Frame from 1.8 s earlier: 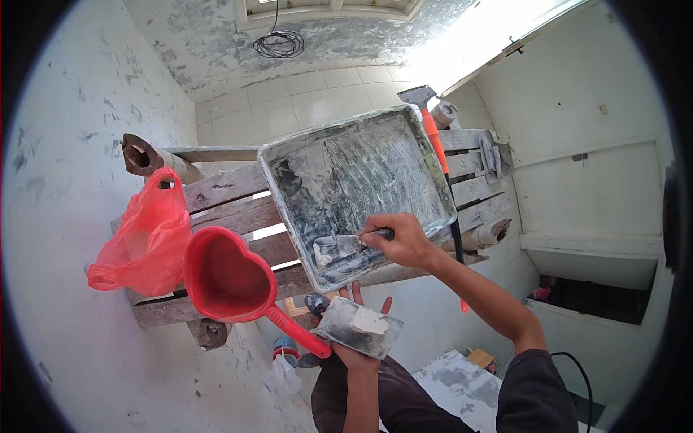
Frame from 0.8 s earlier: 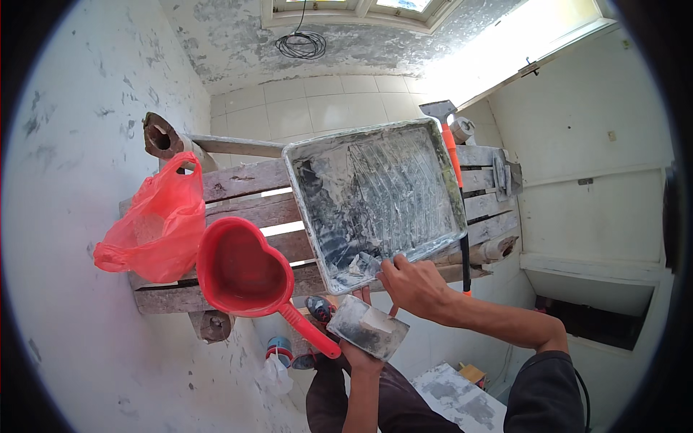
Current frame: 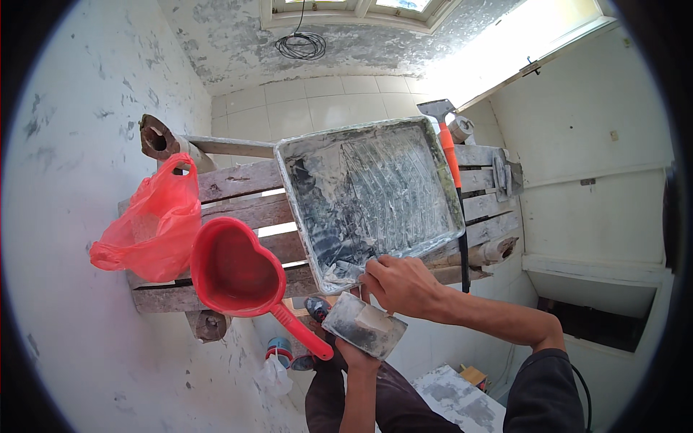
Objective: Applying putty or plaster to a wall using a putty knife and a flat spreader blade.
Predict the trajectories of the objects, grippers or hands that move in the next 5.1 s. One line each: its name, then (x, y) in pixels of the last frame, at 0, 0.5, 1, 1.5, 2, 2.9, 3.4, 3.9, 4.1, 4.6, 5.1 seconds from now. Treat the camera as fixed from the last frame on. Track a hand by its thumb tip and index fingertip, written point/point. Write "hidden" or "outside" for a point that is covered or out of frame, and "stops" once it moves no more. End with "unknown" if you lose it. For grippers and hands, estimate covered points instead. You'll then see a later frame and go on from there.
putty knife with dark handle: (360, 274) (416, 291) hidden hidden hidden hidden hidden hidden hidden hidden hidden
flat rectangular plastering trowel: (364, 326) (371, 342) hidden hidden hidden hidden hidden hidden hidden hidden hidden
left hand: (333, 319)/(352, 289) (341, 335)/(355, 308) unknown
right hand: (367, 279)/(379, 276) (434, 296)/(426, 288) unknown

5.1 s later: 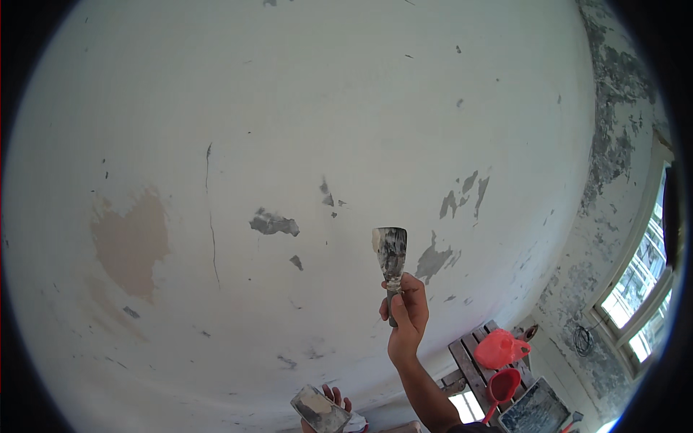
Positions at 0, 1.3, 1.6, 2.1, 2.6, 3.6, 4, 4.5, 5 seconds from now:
putty knife with dark handle: (392, 277) (324, 280) (315, 250) (318, 255) (319, 262) (330, 269) (352, 237) (366, 268) (359, 265)
flat rectangular plastering trowel: (321, 410) (278, 403) (288, 409) (308, 413) (307, 412) (312, 405) (307, 406) (303, 398) (316, 403)
left hand: (300, 403)/(312, 389) (266, 400)/(276, 391) (273, 399)/(285, 391) (290, 403)/(302, 393) (289, 402)/(302, 390) (302, 391)/(316, 389) (287, 392)/(305, 384) (282, 392)/(297, 382) (300, 391)/(317, 384)
right hand: (399, 295)/(399, 277) (315, 295)/(321, 282) (323, 277)/(311, 260) (324, 284)/(316, 265) (327, 294)/(320, 271) (347, 308)/(336, 276) (356, 270)/(351, 248) (365, 288)/(364, 270) (367, 297)/(360, 274)

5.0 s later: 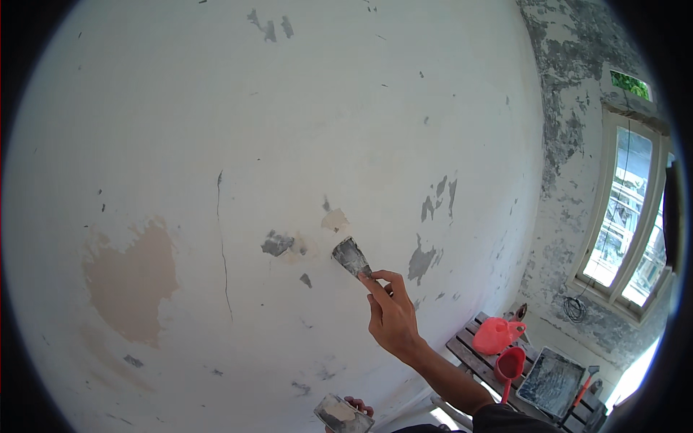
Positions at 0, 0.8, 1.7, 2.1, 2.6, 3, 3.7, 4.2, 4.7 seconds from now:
putty knife with dark handle: (363, 272) (369, 397) (362, 378) (346, 399) (337, 376) (334, 278) (310, 258) (291, 258) (323, 262)
flat rectangular plastering trowel: (343, 417) (343, 408) (347, 403) (354, 404) (337, 412) (346, 416) (325, 421) (332, 425) (333, 424)
left hand: (324, 410)/(339, 398) (324, 399)/(342, 386) (332, 398)/(345, 387) (344, 399)/(359, 388) (323, 411)/(331, 399) (329, 417)/(337, 407) (314, 418)/(322, 409) (319, 421)/(327, 417) (322, 418)/(332, 411)
right hand: (374, 298)/(366, 278) (379, 402)/(368, 397) (392, 359)/(367, 364) (379, 385)/(365, 384) (347, 361)/(333, 368) (347, 298)/(336, 278) (342, 280)/(313, 265) (333, 288)/(295, 268) (358, 289)/(325, 271)

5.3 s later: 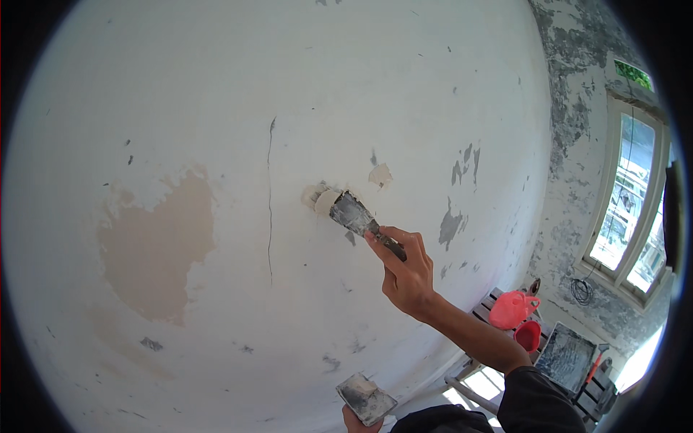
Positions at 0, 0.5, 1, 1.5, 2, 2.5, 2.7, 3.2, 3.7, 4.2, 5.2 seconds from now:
putty knife with dark handle: (369, 226) (377, 229) (396, 240) (426, 306) (423, 351) (448, 347) (451, 319) (463, 167) (427, 39) (420, 2) (465, 59)
flat rectangular plastering trowel: (366, 399) (370, 398) (361, 395) (386, 353) (400, 369) (414, 368) (393, 371) (372, 366) hidden hidden (388, 354)
left hand: (352, 396)/(359, 390) (354, 396)/(364, 389) (342, 391)/(352, 380) (364, 354)/(378, 335) (374, 371)/(390, 352) (393, 365)/(406, 350) (374, 366)/(390, 351) (365, 372)/(378, 362) (358, 381)/(361, 370) (350, 369)/(365, 359) (376, 361)/(393, 355)
right hand: (392, 258)/(367, 235) (399, 251)/(376, 235) (412, 261)/(394, 252) (445, 313)/(429, 294) (431, 356)/(427, 350) (458, 348)/(451, 344) (461, 328)/(451, 315) (474, 187)/(460, 153) (433, 58)/(431, 36) (429, 28)/(424, 7) (484, 69)/(461, 60)

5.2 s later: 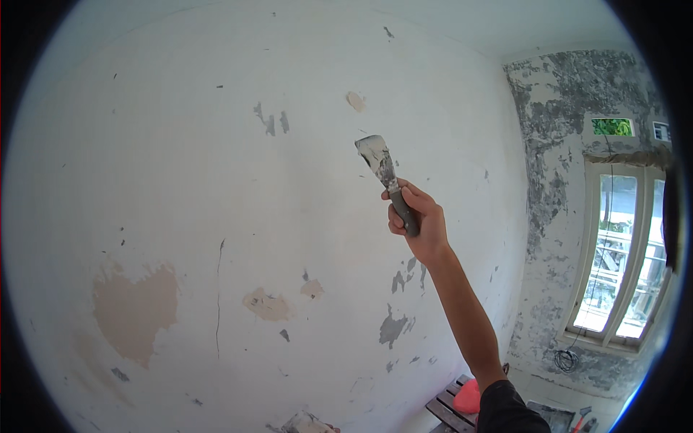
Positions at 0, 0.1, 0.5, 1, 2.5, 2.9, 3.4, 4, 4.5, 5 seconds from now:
putty knife with dark handle: (391, 184) (373, 267) (355, 424) (394, 416) (354, 423) outside (364, 423) (302, 431) outside outside
flat rectangular plastering trowel: (309, 425) outside (328, 432) (300, 429) outside outside outside outside outside (342, 297)
left hand: (298, 429)/(313, 427) (300, 425)/(316, 423) (309, 426)/(325, 417) (284, 426)/(292, 414) outside/(345, 430) outside/(320, 426) outside/(312, 425) outside outside outside
right hand: (407, 193)/(389, 184) (394, 274)/(374, 268) (368, 429)/(357, 419) (399, 425)/(396, 415) (369, 422)/(362, 420) (365, 430)/(356, 431) (377, 425)/(370, 424) outside outside (355, 288)/(350, 290)

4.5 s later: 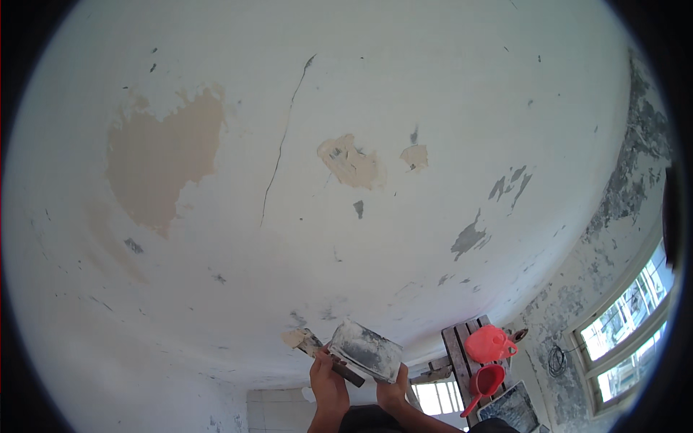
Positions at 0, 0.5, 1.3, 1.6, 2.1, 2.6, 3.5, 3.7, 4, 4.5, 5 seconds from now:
putty knife with dark handle: (326, 356) (307, 366) (300, 358) (298, 363) (286, 362) (287, 358) (294, 363) stops
flat rectangular plastering trowel: (365, 351) (446, 182) (443, 202) (362, 184) (369, 202) (276, 149) (383, 193) (335, 158) (337, 198) (366, 170) (400, 173)
left hand: (321, 354)/(333, 347) (308, 366)/(320, 364) (302, 360)/(313, 360) (299, 365)/(311, 366) (289, 367)/(300, 366) (290, 363)/(301, 365) (295, 369)/(307, 371) stops
right hand: (375, 369)/(380, 353) (467, 177)/(458, 178) (466, 196)/(459, 193) (375, 174)/(385, 186) (385, 189)/(391, 198) (287, 148)/(312, 154) (390, 184)/(398, 189) (336, 150)/(353, 157) (358, 189)/(358, 182) (374, 163)/(380, 170) (405, 164)/(413, 164)

